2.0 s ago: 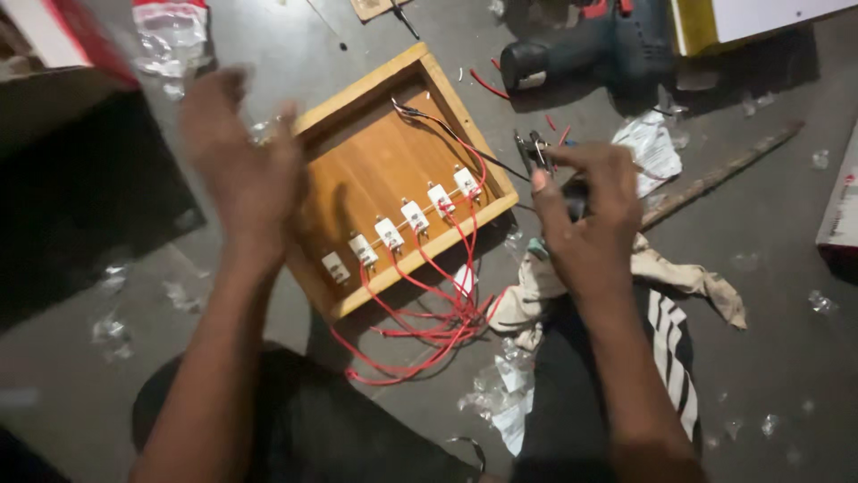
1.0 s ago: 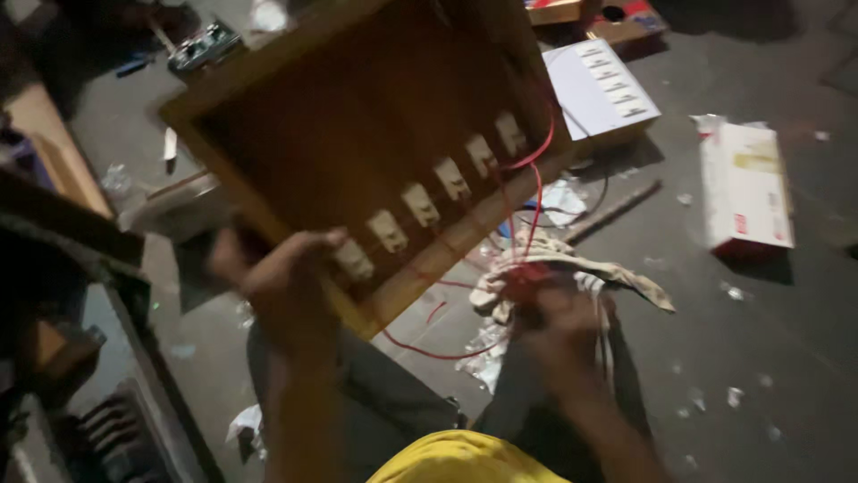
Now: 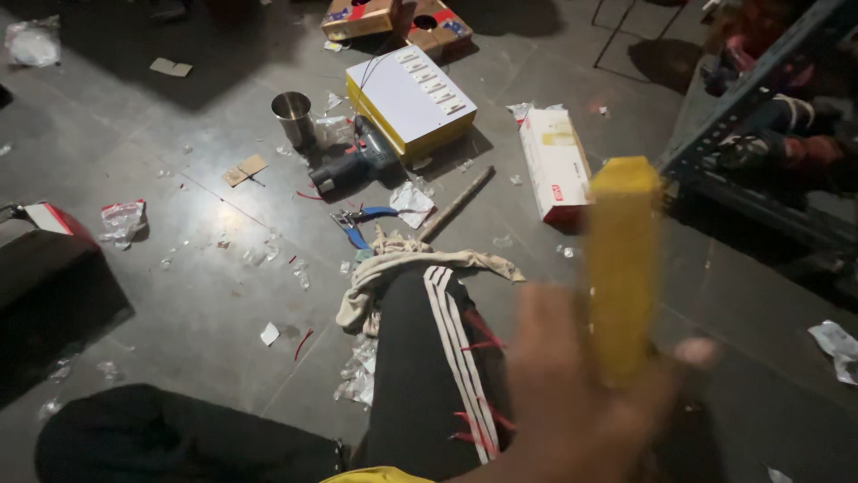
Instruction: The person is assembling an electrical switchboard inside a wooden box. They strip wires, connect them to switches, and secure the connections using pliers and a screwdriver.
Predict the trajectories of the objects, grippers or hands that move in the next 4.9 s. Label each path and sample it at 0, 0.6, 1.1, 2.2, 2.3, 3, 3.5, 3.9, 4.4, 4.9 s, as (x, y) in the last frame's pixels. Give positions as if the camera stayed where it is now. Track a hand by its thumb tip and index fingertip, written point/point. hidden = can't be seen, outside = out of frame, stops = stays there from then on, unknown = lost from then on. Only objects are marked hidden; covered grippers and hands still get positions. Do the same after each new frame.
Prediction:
wooden switchboard box with red and black wires: (623, 275) (613, 165) (590, 151) stops
yellow-edged wooden switchboard box without wiring: (410, 98) (410, 98) (410, 98) (410, 98) (410, 98) (449, 61) outside (204, 215) (223, 195) (222, 167)
small roll of tape: hidden (598, 221) hidden (224, 251) (200, 248) (200, 233) (181, 251) (181, 253) (180, 257) (179, 260)
left hand: (695, 350)/(604, 302) (292, 374)/(287, 376) (279, 355)/(278, 353) (233, 222)/(244, 240) (210, 224)/(218, 240) (203, 213)/(225, 232) (165, 224)/(192, 239) (159, 228)/(196, 242) (188, 240)/(189, 235) (205, 228)/(200, 219)
right hand: (475, 351)/(500, 307) (614, 185)/(602, 190) (617, 352)/(602, 363) (381, 150)/(400, 131) (430, 112)/(461, 92) (498, 56)/(503, 61) (379, 35)/outside (318, 203)/(253, 174) (344, 207)/(326, 191) (356, 193)/(332, 165)

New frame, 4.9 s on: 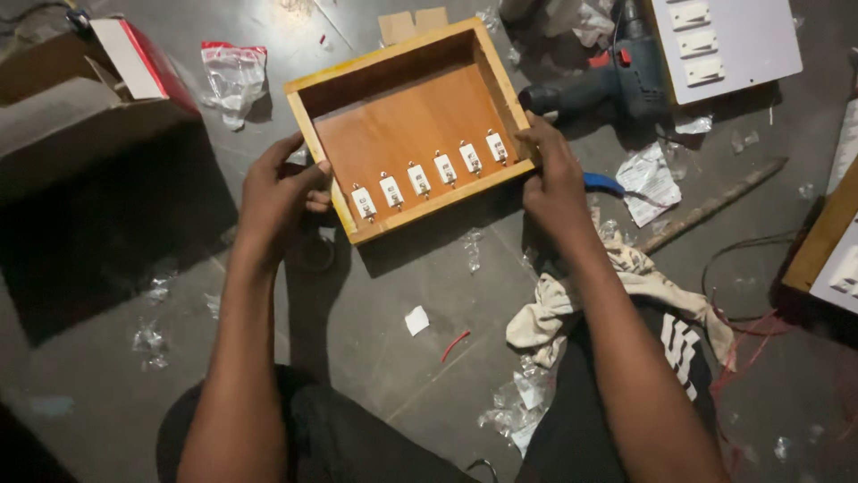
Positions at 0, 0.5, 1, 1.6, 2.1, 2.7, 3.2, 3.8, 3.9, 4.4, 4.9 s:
yellow-edged wooden switchboard box without wiring: (412, 130) (418, 168) (459, 191) (459, 191) (459, 191) (396, 200) (387, 189) (429, 200) (423, 191) (424, 194) (399, 201)
blue-handled wire stripper pliers: (601, 184) (601, 184) (601, 184) (601, 184) (601, 184) (601, 184) (601, 184) (601, 184) (601, 184) (581, 207) (672, 178)
left hand: (329, 171)/(316, 141) (344, 170)/(301, 164) (254, 112)/(230, 104) (248, 125)/(236, 131) (295, 111)/(278, 112) (343, 120)/(315, 93) (340, 136)/(313, 118) (334, 157)/(306, 140) (334, 131)/(307, 119) (351, 142)/(320, 122) (328, 149)/(310, 139)
right hand: (540, 182)/(528, 131) (533, 225)/(530, 200) (602, 162)/(634, 144) (734, 138)/(740, 138) (593, 175)/(617, 160) (518, 172)/(540, 149) (510, 158)/(525, 149) (644, 135)/(635, 143) (676, 128)/(660, 142) (562, 196)/(585, 186) (701, 141)/(723, 144)

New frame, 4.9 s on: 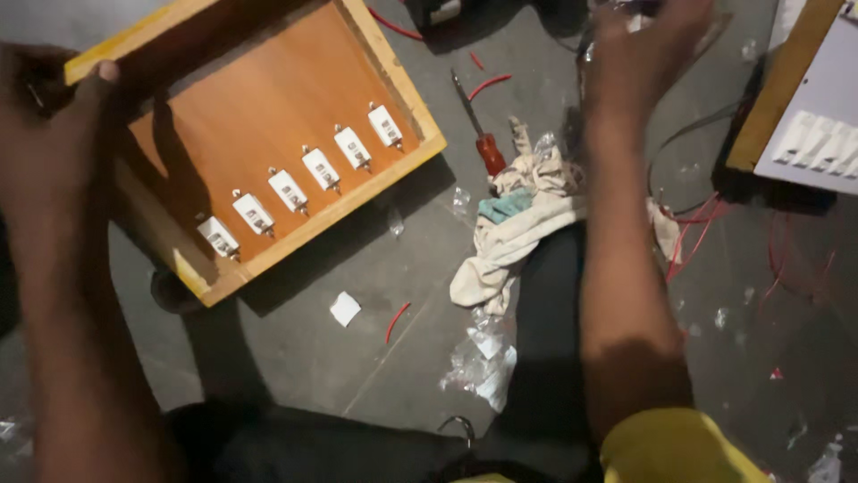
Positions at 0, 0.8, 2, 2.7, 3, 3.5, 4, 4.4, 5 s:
yellow-edged wooden switchboard box without wiring: (255, 141) (217, 123) (244, 125) stops
blue-handled wire stripper pliers: (597, 40) (476, 111) stops
red-handled screwdriver: (483, 137) (502, 89) (397, 54) (388, 84) (390, 90) (387, 96) (380, 98) (382, 91) (377, 77)
left hand: (111, 82)/(74, 70) (378, 132)/(348, 65) (359, 139)/(392, 94) (357, 139)/(382, 99) (339, 141)/(381, 97) (343, 130)/(366, 81) (323, 122)/(329, 85) (334, 139)/(351, 116) (346, 151)/(360, 127)
right hand: outside (497, 52)/outside (402, 49)/outside (414, 75)/(441, 27) (426, 77)/(435, 30) (418, 74)/(438, 20) (414, 45)/(422, 22) (430, 47)/(446, 13) (397, 72)/(428, 1)

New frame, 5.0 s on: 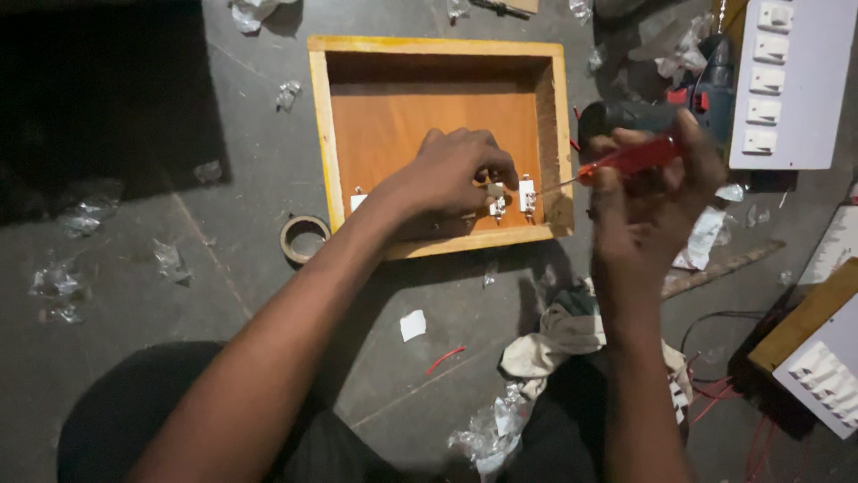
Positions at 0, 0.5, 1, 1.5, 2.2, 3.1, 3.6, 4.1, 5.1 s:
red-handled screwdriver: (603, 169) (590, 179) (580, 186) (574, 184) (550, 187) (565, 171) (596, 153) (841, 167) (538, 175)
left hand: (488, 200)/(508, 188) (494, 198)/(509, 192) (496, 201)/(508, 193) (484, 174)/(499, 148) (439, 148)/(449, 138) (480, 171)/(497, 164) (470, 180)/(494, 162) (487, 167)/(491, 148) (509, 155)/(489, 188)
right hand: (612, 172)/(683, 143) (596, 175)/(668, 155) (578, 187)/(653, 161) (616, 190)/(642, 159) (608, 158)/(629, 145) (618, 141)/(636, 130) (635, 142)/(706, 113) outside (580, 156)/(618, 143)

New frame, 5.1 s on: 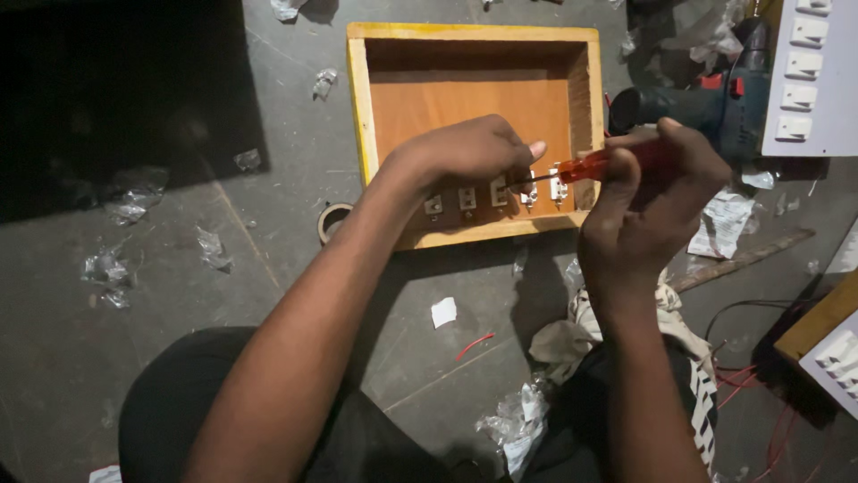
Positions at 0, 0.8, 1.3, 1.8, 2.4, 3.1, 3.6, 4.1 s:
red-handled screwdriver: (583, 169) (578, 174) (574, 172) (574, 164) (541, 168) (565, 167) (564, 168) (561, 173)
left hand: (546, 150)/(524, 183) (544, 157)/(518, 186) (544, 165)/(513, 192) (507, 146)/(503, 151) (475, 168)/(502, 138) (531, 111)/(517, 100) (510, 64)/(534, 80) (521, 180)/(544, 164)
right hand: (626, 151)/(665, 137) (593, 171)/(640, 153) (594, 162)/(638, 147) (606, 159)/(617, 114) (573, 162)/(589, 114) (612, 170)/(630, 116) (625, 158)/(649, 128) (601, 155)/(626, 124)

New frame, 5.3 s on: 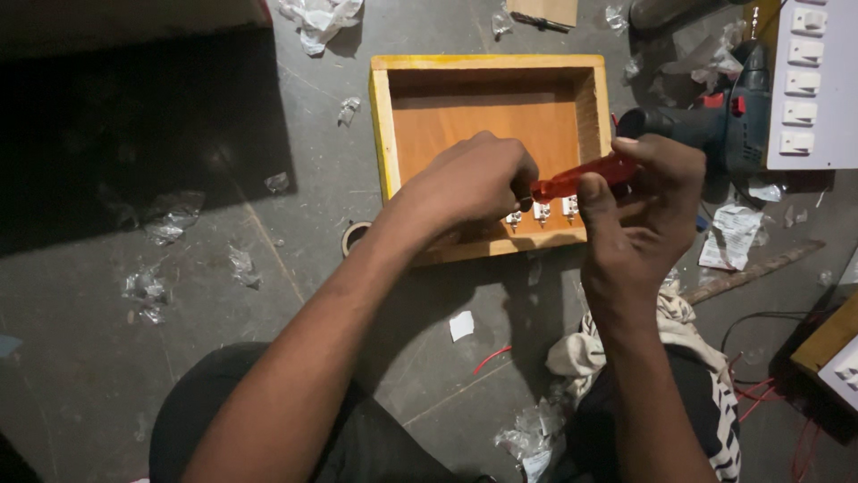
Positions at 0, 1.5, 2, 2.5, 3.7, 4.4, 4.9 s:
red-handled screwdriver: (556, 186) (536, 189) (518, 195) (510, 201) (488, 220) (485, 215) (492, 205)
left hand: (509, 202)/(524, 191) (500, 199)/(515, 194) (498, 198)/(512, 191) (482, 203)/(499, 204) (447, 191)/(483, 171) (493, 165)/(481, 170) (486, 115)/(453, 108)
right hand: (583, 178)/(620, 160) (591, 190)/(593, 157) (559, 181)/(585, 146) (539, 195)/(576, 166) (515, 221)/(520, 196) (526, 209)/(540, 179) (548, 181)/(547, 166)

